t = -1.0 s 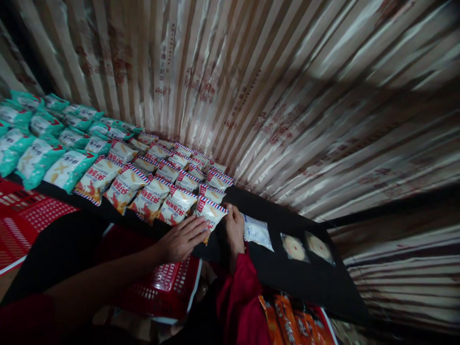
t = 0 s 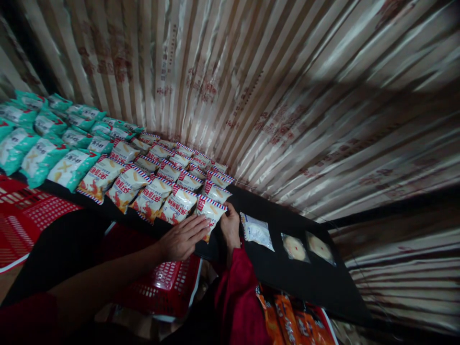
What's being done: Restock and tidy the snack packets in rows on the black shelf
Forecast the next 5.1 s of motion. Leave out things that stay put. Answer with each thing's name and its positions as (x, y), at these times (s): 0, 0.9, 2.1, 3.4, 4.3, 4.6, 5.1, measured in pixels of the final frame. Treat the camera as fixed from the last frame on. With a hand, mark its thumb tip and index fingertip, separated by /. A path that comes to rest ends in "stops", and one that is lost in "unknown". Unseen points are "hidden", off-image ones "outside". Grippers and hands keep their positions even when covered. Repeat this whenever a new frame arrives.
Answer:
left hand: (192, 243)/(209, 231) (192, 242)/(209, 230) (182, 259)/(198, 247) (171, 228)/(187, 222) (179, 228)/(191, 218) stops
right hand: (220, 211)/(219, 205) (215, 218)/(213, 221) (208, 226)/(210, 230) (211, 178)/(207, 179) (194, 163)/(197, 159) (194, 163)/(197, 158) unknown

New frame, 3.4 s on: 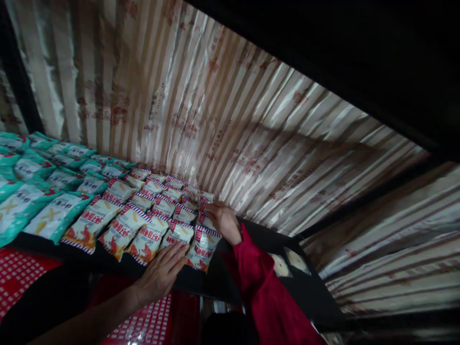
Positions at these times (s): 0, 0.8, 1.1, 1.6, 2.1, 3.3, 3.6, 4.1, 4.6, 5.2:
right hand: (208, 210)/(204, 210) (186, 193)/(188, 190) (186, 194)/(188, 189) unknown

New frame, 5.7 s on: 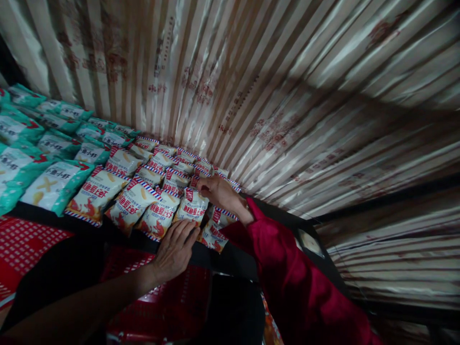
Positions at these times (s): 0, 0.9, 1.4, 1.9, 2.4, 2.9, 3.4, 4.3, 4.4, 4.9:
white shrimp snack packet with striped edges: hidden hidden hidden (256, 232) (253, 248) (248, 257) (247, 263) (250, 296) (250, 301) (227, 326)
left hand: (188, 244)/(200, 229) (190, 244)/(199, 229) (190, 244)/(200, 231) (190, 248)/(201, 237) (197, 280)/(212, 277) (221, 297)/(237, 288) (239, 278)/(252, 267) (232, 315)/(246, 294) (233, 325)/(247, 302) outside/(226, 323)
right hand: (203, 192)/(199, 194) (203, 197)/(199, 197) (246, 205)/(242, 199) (252, 238)/(262, 228) (252, 257)/(255, 246) (248, 266)/(251, 253) (259, 277)/(255, 255) (255, 298)/(255, 280) (258, 302)/(253, 283) (234, 329)/(231, 297)

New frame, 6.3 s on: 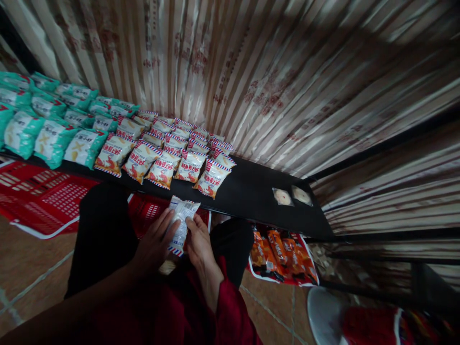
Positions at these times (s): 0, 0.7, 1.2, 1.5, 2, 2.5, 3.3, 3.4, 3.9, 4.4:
white shrimp snack packet with striped edges: (180, 222) (175, 226) (169, 224) (171, 219) (176, 212) (186, 204) (190, 187) (191, 185) (190, 175) (189, 173)
left hand: (175, 240)/(180, 223) (163, 235)/(177, 217) (169, 227)/(175, 216) (174, 220)/(175, 215) (173, 205)/(174, 194) (181, 213)/(184, 202) (179, 200)/(178, 191) (177, 199)/(177, 190) (163, 193)/(170, 186) (162, 195)/(171, 187)
right hand: (186, 217)/(188, 213) (183, 218)/(187, 204) (182, 218)/(174, 211) (173, 225)/(175, 211) (179, 213)/(181, 208) (189, 203)/(187, 203) (187, 198)/(191, 195) (189, 195)/(193, 192) (190, 185)/(193, 182) (188, 183)/(191, 177)

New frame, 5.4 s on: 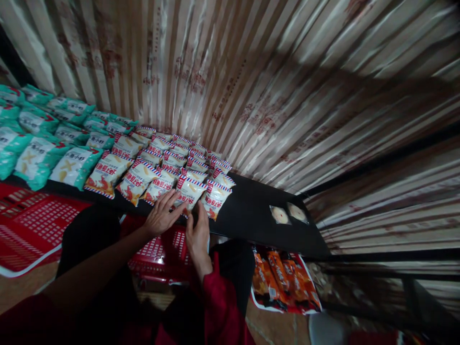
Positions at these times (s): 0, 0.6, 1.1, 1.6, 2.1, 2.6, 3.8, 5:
left hand: (178, 212)/(188, 203) (179, 211)/(188, 203) (182, 210)/(189, 201) (183, 211)/(191, 203) (183, 211)/(192, 204) (185, 212)/(193, 205) (183, 209)/(192, 202) (184, 216)/(191, 212)
right hand: (193, 215)/(199, 202) (209, 207)/(225, 202) (209, 211)/(223, 204) (210, 210)/(222, 204) (209, 210)/(222, 204) (222, 199)/(226, 189) (198, 173)/(195, 172) (192, 183)/(189, 180)

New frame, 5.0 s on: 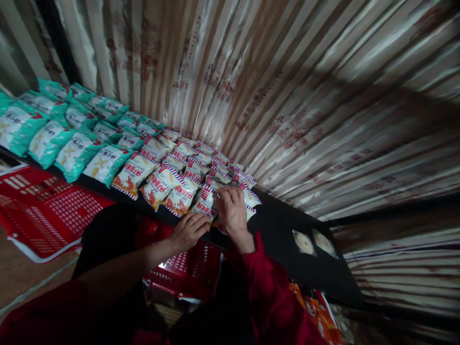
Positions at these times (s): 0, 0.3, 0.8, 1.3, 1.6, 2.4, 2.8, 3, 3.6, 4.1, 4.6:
left hand: (203, 230)/(210, 226) (201, 231)/(209, 225) (174, 200)/(172, 183) (181, 200)/(180, 183) (178, 201)/(179, 184) (142, 185)/(147, 167) (144, 184)/(151, 169) (144, 184)/(150, 169) (95, 166)/(87, 145) (65, 153)/(58, 132) (33, 137)/(26, 115)
right hand: (218, 197)/(214, 193) (208, 229)/(206, 213) (185, 218)/(194, 203) (186, 212)/(193, 199) (188, 213)/(194, 199) (161, 199)/(162, 182) (159, 191)/(164, 177) (158, 191)/(163, 177) (153, 192)/(163, 178) (136, 175)/(140, 157) (50, 159)/(53, 141)

